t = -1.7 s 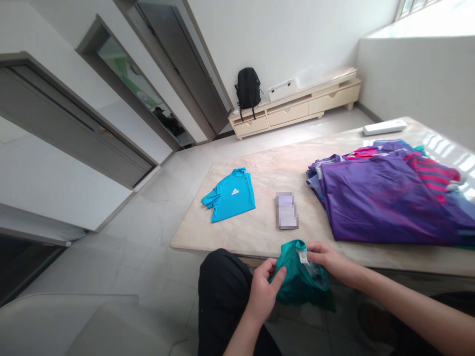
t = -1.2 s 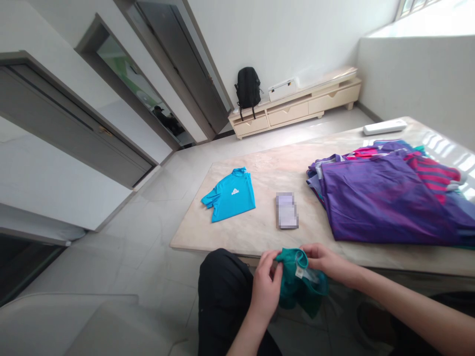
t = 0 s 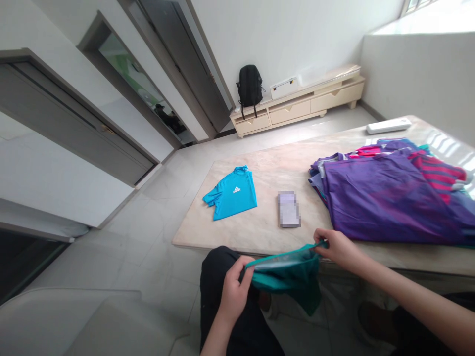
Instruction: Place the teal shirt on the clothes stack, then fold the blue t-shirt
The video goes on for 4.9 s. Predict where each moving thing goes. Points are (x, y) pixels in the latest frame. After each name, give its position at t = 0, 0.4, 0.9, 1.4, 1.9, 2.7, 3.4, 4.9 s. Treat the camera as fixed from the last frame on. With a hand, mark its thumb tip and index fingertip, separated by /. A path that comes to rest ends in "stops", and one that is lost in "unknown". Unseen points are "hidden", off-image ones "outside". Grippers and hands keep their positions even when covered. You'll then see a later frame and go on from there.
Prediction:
teal shirt: (291, 275) (298, 266) (301, 265) (301, 270) (304, 266) (306, 279) (312, 305) (299, 354)
left hand: (253, 266)/(257, 270) (255, 259)/(263, 256) (258, 251)/(262, 249) (266, 259)/(265, 250) (266, 256)/(269, 255) (243, 260)/(242, 258) (248, 270)/(251, 268) (294, 303)/(295, 306)
right hand: (315, 249)/(319, 246) (331, 237)/(322, 234) (328, 237)/(322, 238) (333, 250)/(335, 251) (331, 237)/(333, 238) (348, 251)/(345, 246) (380, 284)/(376, 272) (290, 309)/(298, 310)

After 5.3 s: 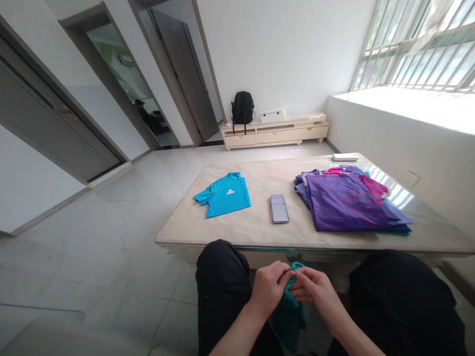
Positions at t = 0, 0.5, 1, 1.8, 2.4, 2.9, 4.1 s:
teal shirt: (289, 311) (289, 313) (287, 312) (288, 304) (294, 287) stops
left hand: (291, 271)/(292, 276) (292, 271)/(295, 270) (292, 272)/(296, 269) (288, 268)/(290, 270) (276, 257)/(279, 257) (270, 260)/(275, 258) (273, 255)/(276, 256)
right hand: (293, 269)/(292, 279) (293, 269)/(290, 277) (293, 270)/(290, 273) (297, 280)/(304, 252) (306, 270)/(303, 271) (305, 274)/(310, 281) (305, 272)/(299, 268)

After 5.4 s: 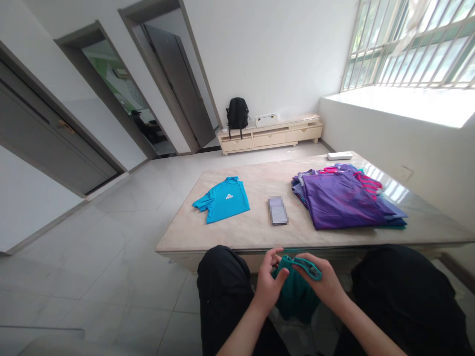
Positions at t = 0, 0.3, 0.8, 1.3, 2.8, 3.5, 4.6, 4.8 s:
teal shirt: (298, 289) (302, 287) (309, 279) (311, 275) (344, 272) (346, 270) (347, 194) (346, 198)
left hand: (288, 268)/(283, 253) (288, 269)/(285, 267) (287, 264)/(283, 263) (280, 262)/(283, 261) (300, 270)/(296, 272) (291, 265)/(293, 262) (315, 187)/(317, 185) (335, 212)/(333, 211)
right hand: (294, 266)/(294, 266) (301, 263)/(298, 259) (317, 259)/(314, 254) (323, 253)/(322, 249) (373, 244)/(374, 239) (381, 245)/(383, 239) (346, 164)/(354, 158) (364, 199)/(374, 203)

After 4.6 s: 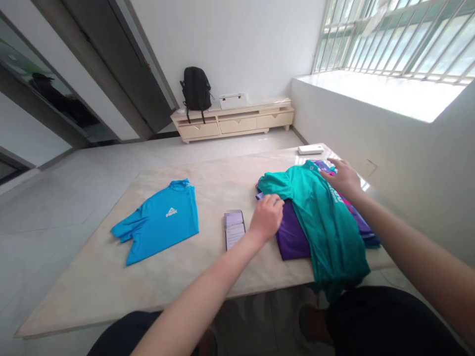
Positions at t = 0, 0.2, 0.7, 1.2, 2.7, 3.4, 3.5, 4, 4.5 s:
teal shirt: (323, 218) (321, 219) (323, 225) (328, 233) (328, 252) (330, 258) (332, 262) (333, 262) (338, 263)
left hand: (283, 205)/(285, 201) (307, 238)/(305, 233) (305, 225)/(302, 232) (334, 270)/(321, 262) (335, 292)/(321, 272) (328, 287)/(334, 276) (332, 292)/(344, 287) (337, 299)/(333, 279) (348, 310)/(353, 287)
right hand: (321, 169)/(330, 160) (340, 213)/(348, 216) (352, 220)/(354, 225) (350, 254)/(354, 255) (359, 282)/(359, 270) (368, 264)/(356, 260) (378, 268)/(360, 254) (369, 266)/(359, 261) (409, 280)/(379, 257)

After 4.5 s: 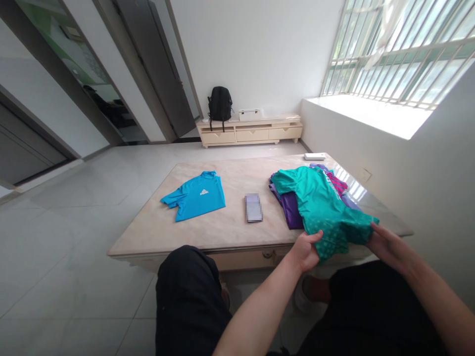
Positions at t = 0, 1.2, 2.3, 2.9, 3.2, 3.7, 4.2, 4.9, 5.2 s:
teal shirt: (321, 208) (315, 173) (314, 186) (310, 188) stops
left hand: (325, 232)/(330, 225) (292, 163)/(292, 168) (303, 220)/(305, 216) (202, 215)/(196, 207) (199, 215)/(196, 210) (199, 216)/(196, 213) (204, 214)/(201, 213) (204, 213)/(202, 212) (199, 224)/(200, 225)
right hand: (365, 222)/(352, 216) (351, 168)/(348, 167) unknown

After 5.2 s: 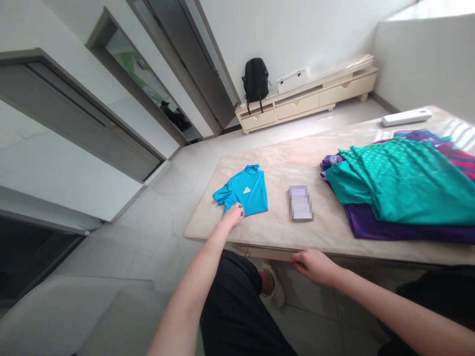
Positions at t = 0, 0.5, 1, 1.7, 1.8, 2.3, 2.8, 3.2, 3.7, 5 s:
blue t-shirt with white logo: (244, 192) (246, 199) (246, 199) (246, 199) (246, 199) (245, 200) (246, 203) (244, 225) (293, 256) (347, 288)
left hand: (243, 217)/(244, 218) (242, 206)/(240, 197) (235, 212)/(232, 202) (238, 226)/(238, 215) (237, 228)/(237, 218) (226, 228)/(230, 225) (217, 229)/(222, 226) (196, 233)/(201, 226) (202, 236)/(210, 220) (260, 281)/(267, 283)
right hand: (298, 264)/(292, 267) (260, 223)/(254, 218) (253, 217)/(255, 205) (262, 238)/(259, 224) (262, 237)/(259, 223) (267, 225)/(266, 223) (265, 222)/(263, 222) (273, 217)/(273, 213) (363, 220)/(352, 202) (460, 337)/(442, 318)

